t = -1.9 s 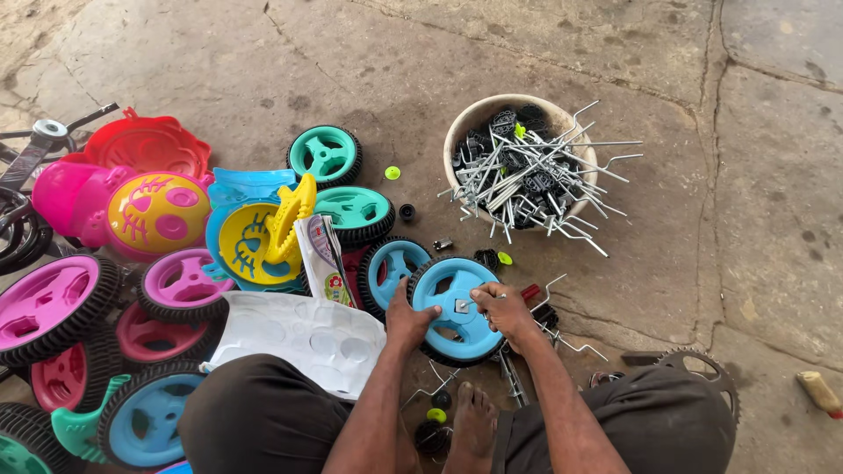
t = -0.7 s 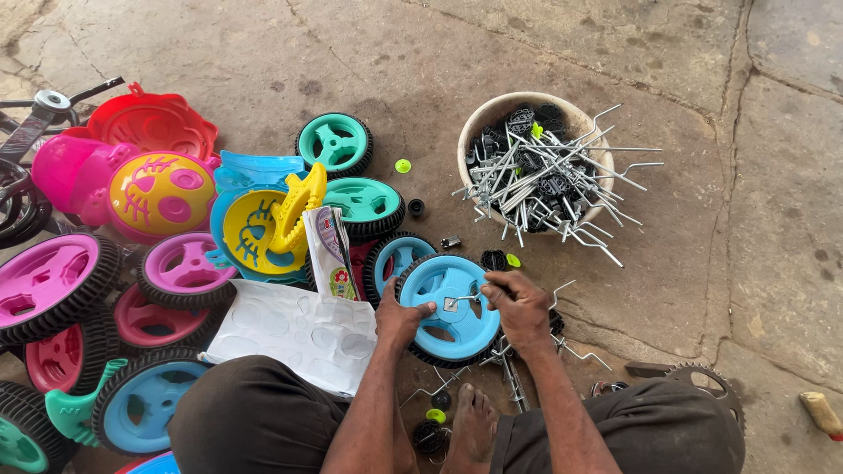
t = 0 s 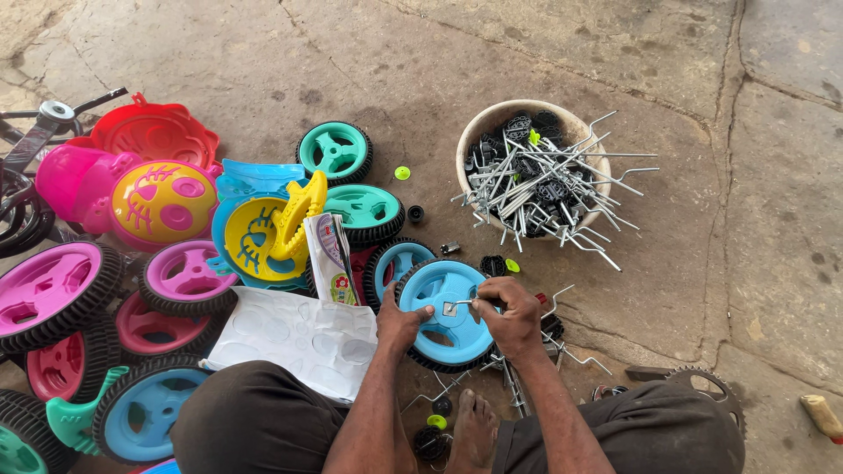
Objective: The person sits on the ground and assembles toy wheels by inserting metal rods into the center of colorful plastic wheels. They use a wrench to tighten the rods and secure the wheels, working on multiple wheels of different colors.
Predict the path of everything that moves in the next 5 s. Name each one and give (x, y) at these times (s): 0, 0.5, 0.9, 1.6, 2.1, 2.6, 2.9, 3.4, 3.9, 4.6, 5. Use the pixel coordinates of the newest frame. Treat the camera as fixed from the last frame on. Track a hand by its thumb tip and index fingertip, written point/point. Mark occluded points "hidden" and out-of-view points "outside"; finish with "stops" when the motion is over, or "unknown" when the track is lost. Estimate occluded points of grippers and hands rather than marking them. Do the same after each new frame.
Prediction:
large blue wheel with black tire and crank axle: (447, 313) (448, 318) (449, 310) (454, 311) (455, 312) (456, 312) (457, 312) (462, 313) (469, 307) (440, 285) (435, 275)
left hand: (440, 304)/(394, 270) (439, 308)/(391, 276) (442, 300)/(392, 269) (447, 301)/(397, 270) (450, 302)/(400, 272) (451, 304)/(402, 274) (452, 303)/(403, 273) (455, 301)/(406, 271) (392, 262)/(422, 260) (422, 262)/(446, 242) (424, 258)/(446, 244)
right hand: (479, 302)/(482, 296) (477, 314)/(482, 280) (480, 317)/(470, 294) (485, 324)/(476, 282) (484, 327)/(475, 287) (471, 319)/(475, 289) (458, 315)/(467, 280) (456, 305)/(463, 283) (487, 270)/(481, 274) (462, 293)/(465, 270) (459, 271)/(462, 262)

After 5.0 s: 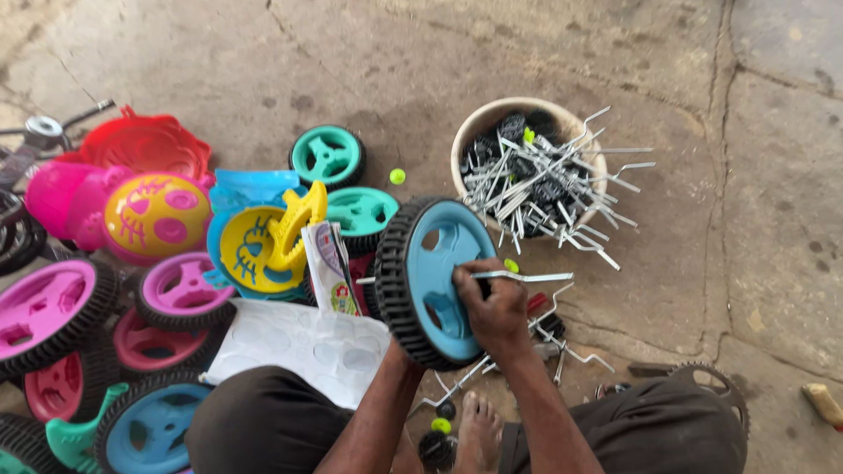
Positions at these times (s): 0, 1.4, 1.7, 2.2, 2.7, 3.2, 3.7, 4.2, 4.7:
large blue wheel with black tire and crank axle: (436, 283) (459, 291) (513, 299) (620, 333) (504, 287) (446, 299) (424, 292) (426, 307) (418, 296)
silver ring wrench: hidden hidden (545, 422) (545, 422) (528, 389) (514, 402) (581, 297) (531, 315) (605, 319)
left hand: (425, 266)/(446, 251) (472, 275)/(467, 259) (525, 265)/(538, 258) (626, 311)/(632, 296) (511, 243)/(523, 227) (458, 256)/(472, 241) (427, 247)/(440, 232) (445, 277)/(459, 264) (432, 263)/(445, 249)
right hand: (459, 278)/(462, 269) (487, 293)/(484, 281) (540, 308)/(540, 293) (684, 341)/(654, 333) (527, 382)/(532, 374) (498, 373)/(514, 371) (573, 309)/(571, 286) (521, 319)/(520, 292) (606, 317)/(595, 295)

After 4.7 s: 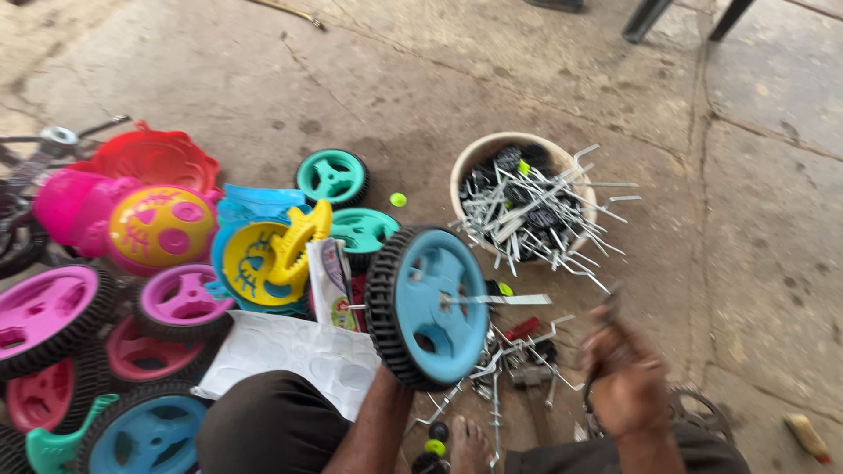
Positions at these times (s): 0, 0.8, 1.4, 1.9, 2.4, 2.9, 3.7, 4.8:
large blue wheel with black tire and crank axle: (428, 308) (437, 308) (436, 309) (447, 321) (470, 338) (461, 333) (450, 322) (477, 363)
silver ring wrench: (603, 336) (538, 356) (537, 358) (629, 334) (606, 321) (594, 331) (549, 350) hidden
left hand: (443, 277)/(454, 264) (455, 271)/(465, 259) (454, 279)/(464, 269) (459, 282)/(469, 273) (487, 300)/(498, 291) (480, 297)/(490, 290) (451, 295)/(461, 288) (492, 311)/(500, 295)
right hand: (604, 334)/(593, 314) (549, 347)/(544, 307) (549, 349)/(543, 309) (657, 316)/(648, 300) (633, 301)/(624, 291) (592, 311)/(639, 313) (531, 365)/(522, 357) (544, 348)/(535, 337)

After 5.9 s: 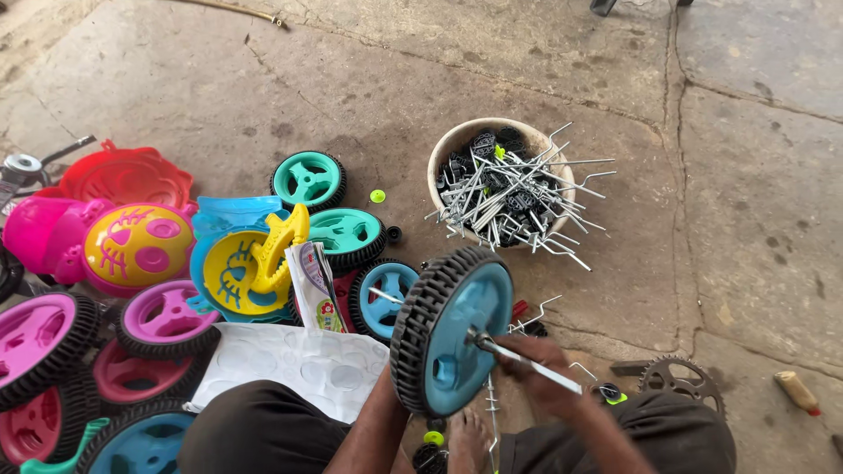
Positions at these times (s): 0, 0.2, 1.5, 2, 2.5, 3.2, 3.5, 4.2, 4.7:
large blue wheel with black tire and crank axle: (453, 332) (468, 348) (467, 349) (460, 327) (463, 338) (464, 319) (472, 323) (464, 293) (468, 307)
silver ring wrench: (520, 353) (542, 343) (535, 355) (528, 356) (521, 357) (532, 362) (538, 334) (512, 332) (539, 325)
left hand: (465, 279)/(476, 266) (481, 294)/(491, 283) (480, 289)/(495, 286) (458, 288)/(478, 290) (445, 304)/(465, 303) (450, 315)/(412, 287) (453, 325)/(434, 287) (446, 306)/(418, 272) (447, 315)/(417, 272)
right hand: (500, 356)/(490, 347) (517, 357)/(514, 350) (513, 355)/(512, 348) (507, 347)/(501, 352) (500, 354)/(502, 347) (493, 336)/(494, 336) (509, 335)/(509, 327) (506, 331)/(499, 324) (516, 327)/(524, 318)

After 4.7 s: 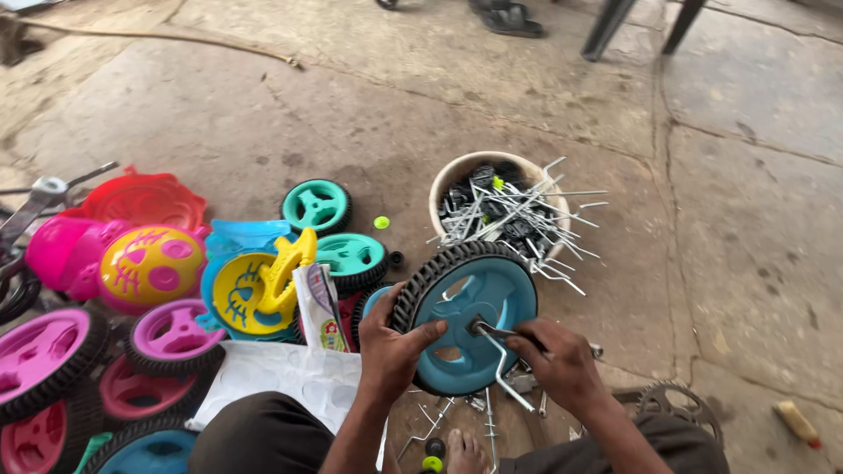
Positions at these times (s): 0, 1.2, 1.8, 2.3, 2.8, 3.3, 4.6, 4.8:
large blue wheel with black tire and crank axle: (465, 319) (471, 324) (456, 307) (471, 322) (467, 320) (463, 322) (524, 317) (591, 331)
silver ring wrench: (533, 340) (537, 343) (498, 343) (550, 331) (532, 343) (509, 355) (557, 404) (591, 406)
left hand: (445, 325)/(418, 285) (452, 332)/(428, 288) (439, 318)/(414, 278) (450, 335)/(426, 287) (450, 331)/(422, 286) (449, 330)/(419, 289) (500, 321)/(475, 292) (514, 344)/(495, 320)
right hand: (511, 341)/(519, 333) (517, 343)/(519, 338) (499, 343)/(495, 342) (515, 338)/(521, 332) (507, 343)/(510, 338) (498, 350)/(496, 347) (544, 355)/(543, 360) (593, 365)/(590, 370)

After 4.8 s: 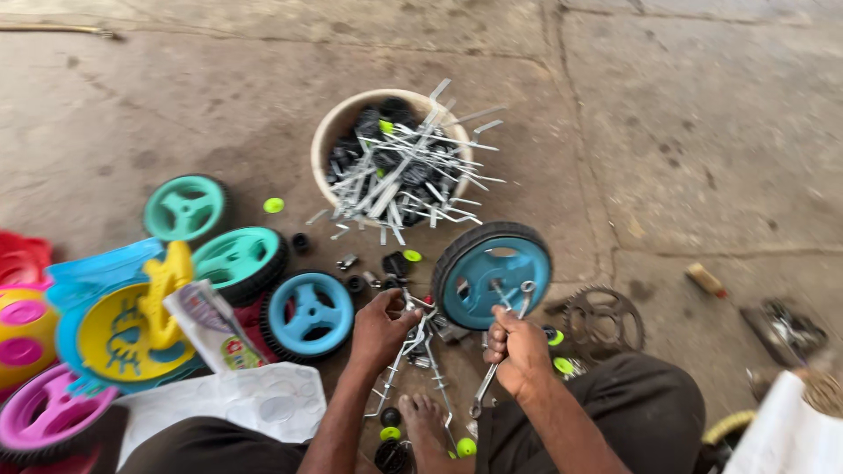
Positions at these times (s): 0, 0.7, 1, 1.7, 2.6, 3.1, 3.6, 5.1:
large blue wheel with black tire and crank axle: (491, 275) (743, 336) (701, 355) (663, 330) stops
bent metal crank rod: (395, 365) (395, 365) (395, 365) (390, 384) (370, 336) (376, 333) (376, 337) (361, 318)
left hand: (418, 314)/(398, 293) (421, 324)/(415, 313) (400, 313)/(394, 306) (346, 311)/(340, 305) (359, 330)/(348, 340) (373, 324)/(368, 327) (372, 322)/(371, 324) (345, 303)/(348, 303)
right hand: (497, 309)/(496, 315) (742, 314)/(717, 308) (678, 375)/(657, 386) (390, 331)/(394, 327) (366, 340)/(369, 342) (389, 308)/(375, 331) (410, 299)/(389, 299) (367, 338)/(364, 355)

